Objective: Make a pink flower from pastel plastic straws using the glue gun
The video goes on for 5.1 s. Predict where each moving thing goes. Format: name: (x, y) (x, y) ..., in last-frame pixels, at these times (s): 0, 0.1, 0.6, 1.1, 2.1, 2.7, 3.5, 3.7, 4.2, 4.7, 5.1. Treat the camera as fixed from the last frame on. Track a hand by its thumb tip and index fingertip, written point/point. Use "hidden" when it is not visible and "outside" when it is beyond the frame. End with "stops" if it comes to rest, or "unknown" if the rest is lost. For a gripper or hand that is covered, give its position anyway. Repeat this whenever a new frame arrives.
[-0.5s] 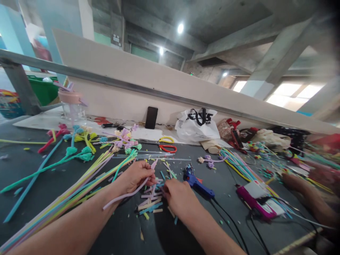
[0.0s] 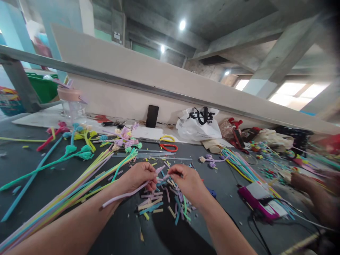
left hand: (160, 175)/(155, 174) (160, 177)/(156, 175) (163, 182)/(159, 179) (164, 181)/(158, 180) (159, 171)/(154, 171) (162, 179)/(157, 176) (161, 175)/(159, 177) (163, 175)/(160, 178) (163, 178)/(159, 178) (164, 180)/(159, 181) (165, 180)/(159, 182)

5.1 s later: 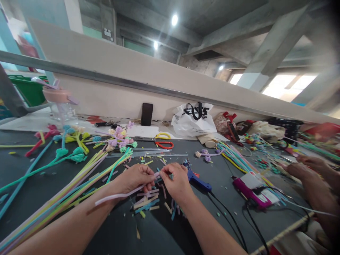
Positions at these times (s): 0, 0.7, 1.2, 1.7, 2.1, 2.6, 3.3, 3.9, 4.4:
long pale pink straw stem: (129, 193) (128, 194) (130, 194) (130, 194) (133, 191) (133, 191) (136, 194) (143, 204) (135, 196)
blue hot glue gun: (196, 180) (196, 180) (196, 180) (196, 180) (196, 180) (196, 180) (196, 180) (196, 180) (193, 174)
short pink straw piece: (157, 174) (160, 172) (158, 174) (157, 175) (160, 172) (161, 169) (165, 170) (160, 166) (153, 160)
left hand: (160, 177)/(154, 179) (155, 175)/(153, 179) (157, 176)/(153, 178) (157, 176)/(154, 181) (157, 177)/(155, 181) (158, 175)/(157, 179) (161, 174)/(161, 180) (158, 173)/(154, 178) (153, 168)/(149, 172)
right hand: (162, 173)/(162, 175) (166, 168)/(162, 169) (161, 170)/(161, 176) (161, 170)/(161, 176) (165, 167)/(163, 171) (163, 167)/(162, 169) (168, 167)/(166, 171) (183, 158)/(181, 155) (194, 176)/(196, 172)

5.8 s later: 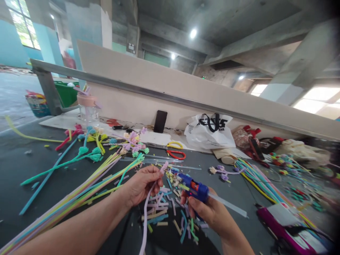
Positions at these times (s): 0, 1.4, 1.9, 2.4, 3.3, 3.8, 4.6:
blue hot glue gun: (193, 187) (191, 186) (200, 175) (202, 187) (212, 189) stops
short pink straw piece: hidden hidden hidden hidden (162, 191) (166, 188) (175, 180)
left hand: (162, 173)/(158, 177) (161, 172)/(157, 177) (162, 173)/(159, 178) (161, 177)/(158, 179) (161, 173)/(160, 179) (164, 175)/(162, 180) (168, 178)/(163, 188)
right hand: (188, 198)/(184, 200) (184, 194)/(188, 207) (196, 188)/(197, 183) (207, 195)/(203, 185) (167, 196)/(166, 197) (167, 190)/(168, 190) (181, 181)/(180, 184)

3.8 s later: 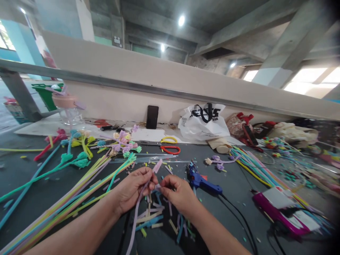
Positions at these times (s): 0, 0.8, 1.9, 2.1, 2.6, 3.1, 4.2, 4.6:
long pale pink straw stem: (137, 206) (136, 214) (133, 220) (133, 219) (132, 220) (131, 214) stops
short pink straw piece: (159, 187) (168, 178) (164, 184) (164, 184) (164, 186) (164, 179) (163, 184) (164, 184)
left hand: (154, 174)/(154, 179) (159, 177)/(155, 187) (161, 184)/(155, 191) (161, 186)/(157, 191) (162, 187)/(157, 194) (158, 184)/(154, 188) (163, 186)/(160, 193) (162, 186)/(159, 193)
right hand: (160, 188)/(162, 189) (175, 177)/(174, 180) (171, 181)/(171, 186) (172, 181)/(171, 186) (171, 182)/(170, 187) (176, 175)/(173, 169) (171, 181)/(170, 182) (172, 182)/(170, 182)

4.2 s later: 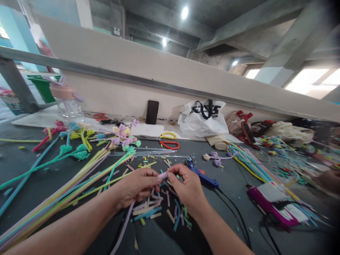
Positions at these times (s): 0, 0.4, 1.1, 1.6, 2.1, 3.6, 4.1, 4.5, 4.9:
long pale pink straw stem: (132, 205) (131, 203) (128, 204) (127, 205) (128, 207) (125, 207) (124, 210) (125, 208) (128, 209)
left hand: (162, 178)/(159, 184) (161, 178)/(158, 185) (163, 179)/(159, 182) (163, 176)/(160, 182) (161, 181)/(158, 180) (163, 179)/(160, 186) (163, 182)/(158, 191) stops
right hand: (171, 174)/(169, 175) (171, 174)/(169, 175) (169, 176)/(166, 176) (167, 176)/(164, 178) (167, 175)/(165, 176) (166, 178)/(165, 179) (166, 180)/(164, 183) (165, 179)/(164, 180) (165, 179)/(163, 179)

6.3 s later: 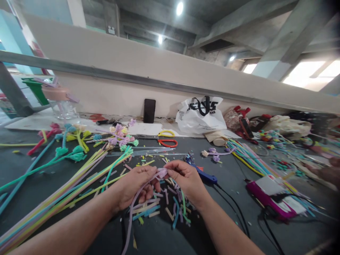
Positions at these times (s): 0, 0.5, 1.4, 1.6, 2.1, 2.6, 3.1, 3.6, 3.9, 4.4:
long pale pink straw stem: (132, 204) (127, 203) (120, 200) (124, 202) (122, 202) (144, 186) (139, 190) (135, 194) (135, 193) (137, 195)
left hand: (159, 168)/(161, 179) (161, 176)/(157, 185) (162, 181)/(162, 186) (160, 172)/(158, 186) (165, 176)/(154, 186) (161, 175)/(160, 178) (158, 176)/(157, 180) (160, 175)/(153, 188) (161, 175)/(159, 181) (160, 178)/(158, 185)
right hand: (166, 171)/(165, 169) (167, 174)/(166, 177) (167, 175)/(165, 177) (168, 174)/(165, 174) (162, 175)/(159, 174) (170, 174)/(163, 175) (161, 177)/(160, 178) (161, 175)/(159, 178) (162, 174)/(160, 176) (160, 174)/(161, 175)

